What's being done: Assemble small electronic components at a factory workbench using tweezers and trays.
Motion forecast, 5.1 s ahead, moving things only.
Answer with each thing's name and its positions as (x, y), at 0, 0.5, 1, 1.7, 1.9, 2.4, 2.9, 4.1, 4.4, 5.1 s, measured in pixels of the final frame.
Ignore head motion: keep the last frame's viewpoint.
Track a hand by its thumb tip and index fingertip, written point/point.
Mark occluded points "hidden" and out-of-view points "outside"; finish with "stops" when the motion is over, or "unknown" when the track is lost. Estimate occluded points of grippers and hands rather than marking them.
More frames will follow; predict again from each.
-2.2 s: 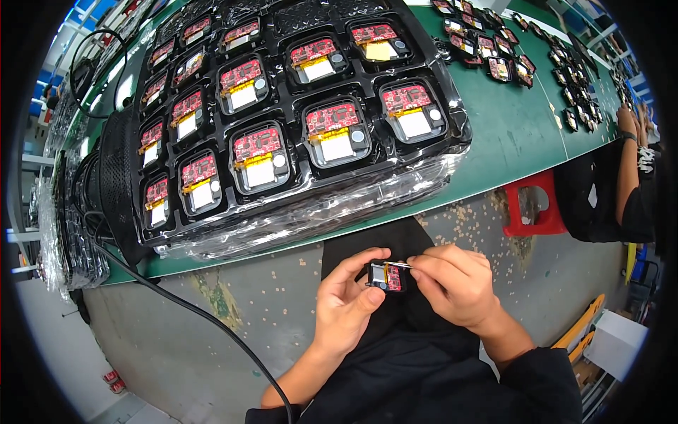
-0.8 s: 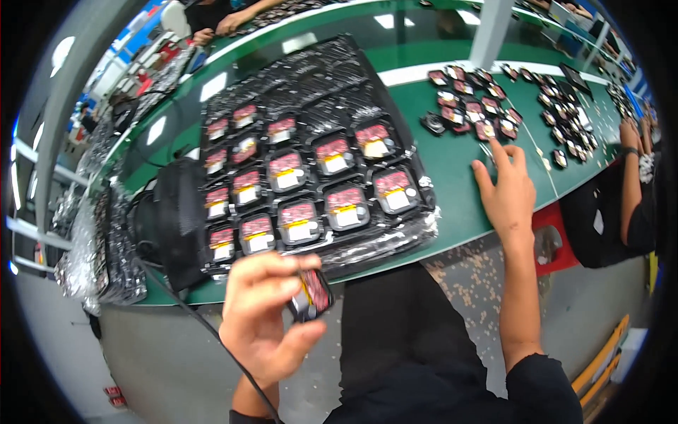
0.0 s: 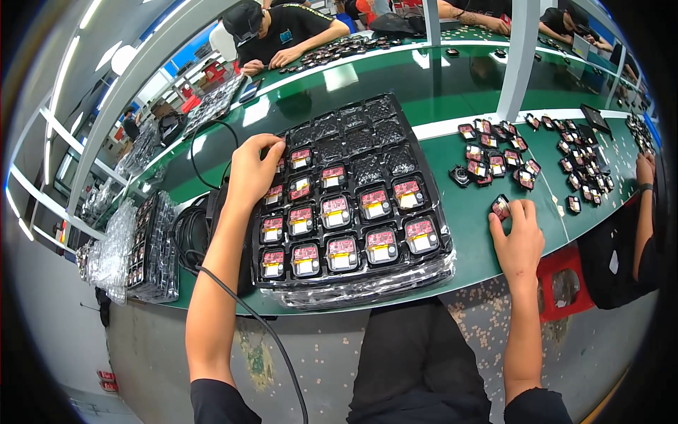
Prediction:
metal tweezers: hidden hidden hidden (501, 295) (458, 350) (435, 335) (421, 333) stops
black watch case with red circuit board: (501, 208) (501, 208) (500, 206) (475, 276) (432, 332) (407, 342) (408, 340) stops
left hand: (278, 146)/(278, 140) (272, 150)/(281, 143) (266, 150)/(279, 142) (236, 298)/(232, 292) (347, 341)/(346, 336) (402, 357)/(413, 325) (413, 359)/(407, 324) (423, 356)/(412, 322) stops
right hand: (496, 218)/(509, 214) (496, 218)/(508, 213) (497, 216)/(509, 210) (461, 296)/(492, 274) (428, 353)/(446, 329) (418, 360)/(426, 329) (431, 338)/(430, 327) stops

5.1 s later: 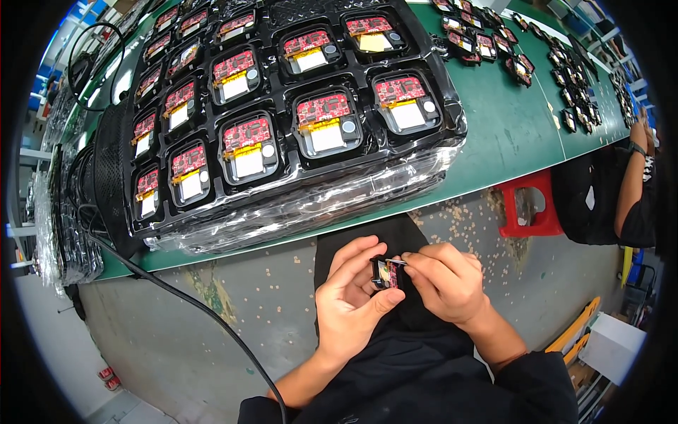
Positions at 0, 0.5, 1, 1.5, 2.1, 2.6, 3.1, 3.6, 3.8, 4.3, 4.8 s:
metal tweezers: (399, 262) (403, 266) (434, 98) (436, 99) (442, 105) (469, 118) (514, 231) (425, 267) (415, 244) (396, 255) (395, 258)
black watch case with red circuit board: (386, 273) (382, 281) (333, 285) (206, 5) (223, 3) (236, 2) stops
black watch case with red circuit board: (441, 48) (441, 48) (441, 48) (439, 67) (447, 81) (460, 94) (471, 251) (403, 291) (378, 265) stops
left hand: (403, 294)/(381, 245) (399, 307)/(372, 251) (383, 326)/(310, 282) (246, 13)/(212, 3) (240, 11)/(250, 0) (309, 135)/(304, 72) (395, 315)/(400, 284) (386, 309)/(409, 252) (377, 292)/(376, 237) (384, 293)/(370, 242) (391, 295)/(371, 247)
right hand: (408, 266)/(408, 256) (415, 264)/(416, 252) (430, 105)/(449, 65) (433, 108)/(451, 86) (436, 110)/(457, 89) (452, 107)/(463, 96) (475, 216)/(456, 217) (399, 287)/(395, 251) (412, 262)/(419, 231) (408, 262)/(413, 255) (403, 265)/(408, 256)

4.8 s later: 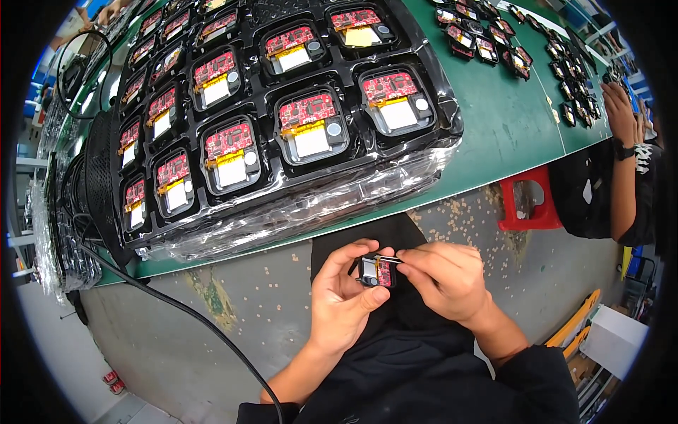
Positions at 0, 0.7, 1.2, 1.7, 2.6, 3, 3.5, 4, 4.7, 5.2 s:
metal tweezers: (391, 259) (392, 259) (391, 262) (390, 263) (462, 87) stops
black watch case with red circuit board: (376, 271) (378, 272) (373, 271) (374, 275) (404, 323) (251, 20) (275, 26) (276, 26) (271, 12) (275, 22)
black watch case with red circuit board: (461, 37) (461, 37) (461, 37) (461, 37) (461, 37) (464, 74) stops
left hand: (387, 298)/(366, 248) (388, 294)/(369, 246) (385, 293)/(366, 243) (384, 296)/(366, 246) (433, 357)/(403, 324) (288, 11)/(254, 0) (264, 13)/outside (252, 34)/outside (279, 13)/outside (290, 17)/outside
right hand: (400, 266)/(405, 256) (402, 266)/(407, 257) (399, 268)/(404, 258) (400, 267)/(405, 260) (455, 84)/(474, 50) (457, 95)/(472, 84) stops

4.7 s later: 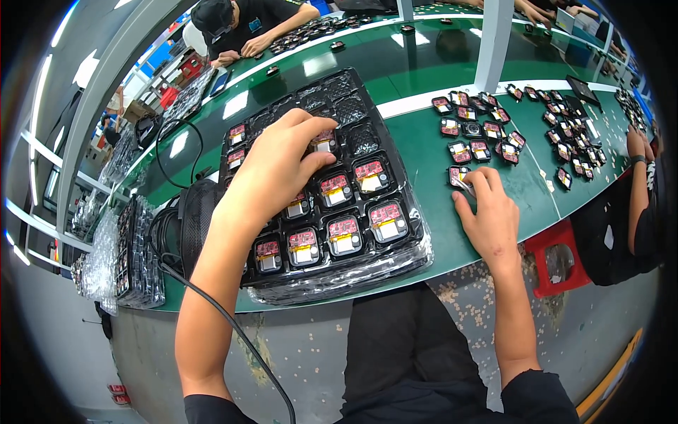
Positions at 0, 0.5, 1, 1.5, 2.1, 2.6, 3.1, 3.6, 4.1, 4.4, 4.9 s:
metal tweezers: (464, 185) (464, 184) (481, 214) (444, 360) (412, 312) stops
black watch case with red circuit board: (459, 175) (459, 173) (462, 197) (411, 344) (387, 316) (391, 320) stops
left hand: (327, 154)/(332, 126) (333, 159)/(330, 142) (422, 340)/(433, 330) (401, 330)/(432, 328) (377, 327)/(388, 301) (389, 337)/(388, 305) (391, 338)/(386, 307) (390, 334)/(384, 305) (395, 338)/(388, 308) stops

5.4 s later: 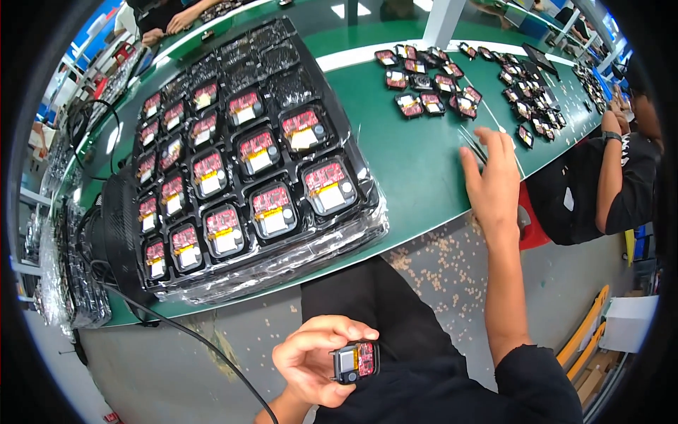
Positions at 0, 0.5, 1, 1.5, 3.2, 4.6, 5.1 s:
metal tweezers: (474, 146) (462, 138) (461, 137) (462, 144) (376, 296) (379, 293) (402, 276)
black watch case with red circuit board: (355, 360) (294, 135) (297, 84) stops
black watch case with red circuit board: (463, 106) (463, 131) (462, 130) (460, 135) (364, 306) (367, 303) (363, 319)
left hand: (355, 386)/(341, 337) (297, 187)/(279, 157) (282, 104)/(293, 92) (382, 216)/(413, 195) (369, 329)/(351, 289) (373, 320)/(357, 282) (372, 338)/(354, 303)
right hand: (470, 150)/(479, 132) (460, 138)/(470, 134) (458, 138)/(467, 134) (457, 147)/(467, 133) (393, 296)/(386, 289) (397, 298)/(391, 289) (415, 278)/(412, 268)

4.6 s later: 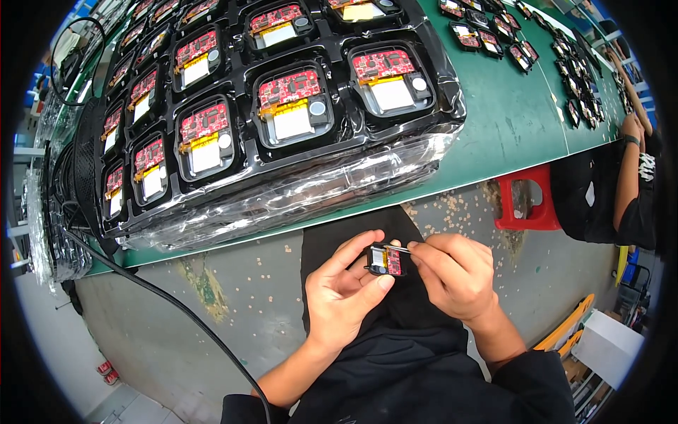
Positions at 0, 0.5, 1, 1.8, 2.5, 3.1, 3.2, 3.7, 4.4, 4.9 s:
metal tweezers: (399, 248) (433, 231) (468, 71) (466, 74) (470, 83) (496, 167) (487, 186) (427, 282) (396, 253) (401, 255)
black watch case with red circuit board: (386, 260) (381, 280) (372, 327) (289, 50) outside outside outside hidden hidden hidden
black watch case with red circuit board: (466, 36) (466, 36) (466, 36) (467, 57) (469, 72) (468, 156) (458, 231) (402, 295) (381, 266) (387, 270)
left hand: (389, 282)/(375, 231) (388, 305)/(374, 260) (384, 369)/(363, 341) outside (359, 66)/(369, 1) (414, 280)/(423, 257) (403, 277)/(420, 241) (383, 308)/(400, 250) (386, 289)/(370, 239) (390, 293)/(374, 243)
right hand: (419, 257)/(416, 245) (446, 237)/(448, 225) (463, 80)/(478, 55) (460, 88)/(473, 74) (462, 93)/(479, 81) (453, 182)/(473, 134) (444, 254)/(458, 193) (407, 316)/(398, 266) (417, 258)/(414, 247) (416, 261)/(413, 253)

